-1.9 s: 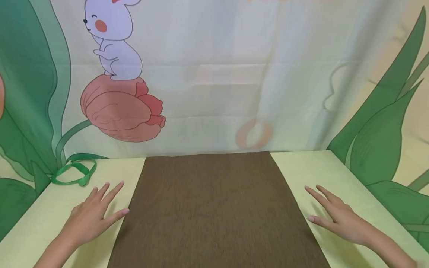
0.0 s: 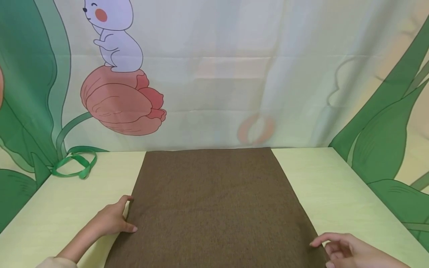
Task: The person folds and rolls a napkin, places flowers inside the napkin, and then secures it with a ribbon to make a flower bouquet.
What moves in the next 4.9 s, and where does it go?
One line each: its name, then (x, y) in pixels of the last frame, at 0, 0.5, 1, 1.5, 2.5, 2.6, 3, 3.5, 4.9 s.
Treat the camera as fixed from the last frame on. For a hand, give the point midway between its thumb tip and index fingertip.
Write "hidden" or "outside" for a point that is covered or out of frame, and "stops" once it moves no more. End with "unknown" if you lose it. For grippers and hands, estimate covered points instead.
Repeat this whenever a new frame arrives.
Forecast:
brown cloth napkin: (214, 207) (214, 207) (213, 207) (211, 206) (201, 205) (200, 205) (196, 205) (193, 202) (187, 198)
right hand: (312, 244) (309, 241) (295, 230) (273, 214) (235, 191) (232, 189) (220, 180) (209, 168) (190, 151)

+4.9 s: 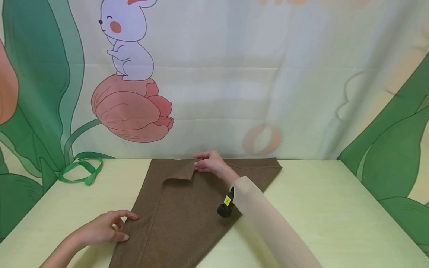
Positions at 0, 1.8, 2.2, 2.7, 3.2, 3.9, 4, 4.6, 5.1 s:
brown cloth napkin: (192, 207) (191, 203) (198, 205) (215, 210) (224, 216) (232, 223) stops
right hand: (196, 159) (246, 170) (254, 176) (273, 190) (290, 209) (306, 231) (307, 232) (290, 215) (269, 201)

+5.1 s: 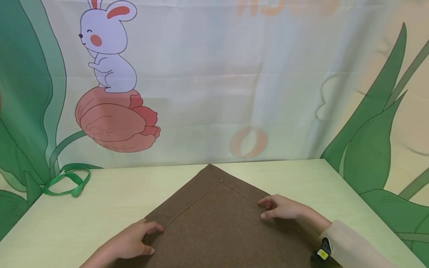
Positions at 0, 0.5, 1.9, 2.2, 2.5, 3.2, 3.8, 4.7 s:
brown cloth napkin: (220, 229) (220, 228) (220, 228) (219, 228) (218, 226) (217, 220) stops
left hand: (164, 234) (166, 231) (163, 232) (162, 229) (160, 224) (159, 206) (157, 208) (120, 238)
right hand: (256, 203) (250, 197) (244, 193) (243, 190) (241, 185) (235, 170) (236, 173) (292, 209)

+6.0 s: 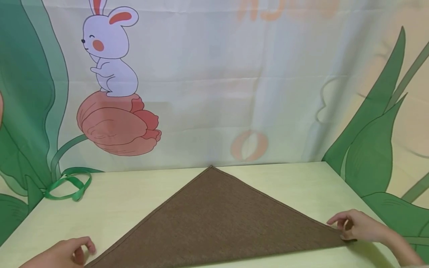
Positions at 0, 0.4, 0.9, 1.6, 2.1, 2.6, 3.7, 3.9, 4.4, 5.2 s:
right hand: (321, 223) (274, 224) (228, 239) (233, 244) (270, 240) (310, 237) (313, 228) (286, 230) (210, 241) (146, 250)

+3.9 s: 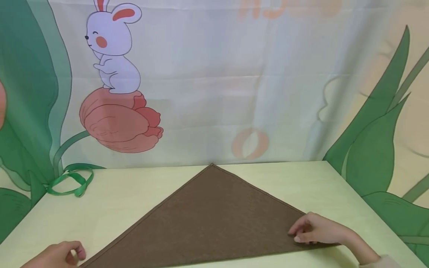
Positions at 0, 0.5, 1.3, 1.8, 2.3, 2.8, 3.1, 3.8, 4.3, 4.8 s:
right hand: (286, 228) (211, 237) (147, 246) (134, 246) (128, 248) (126, 252) (126, 252) (127, 252) (134, 246) (150, 235)

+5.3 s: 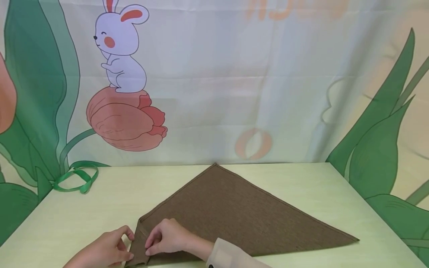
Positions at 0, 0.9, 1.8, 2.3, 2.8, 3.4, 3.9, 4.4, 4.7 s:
left hand: (141, 240) (145, 243) (144, 241) (143, 242) (144, 240) (165, 226) (171, 228) (166, 235) (166, 236)
right hand: (152, 241) (152, 242) (151, 243) (148, 235) (153, 229) (173, 230) (172, 236) (173, 240) (173, 241)

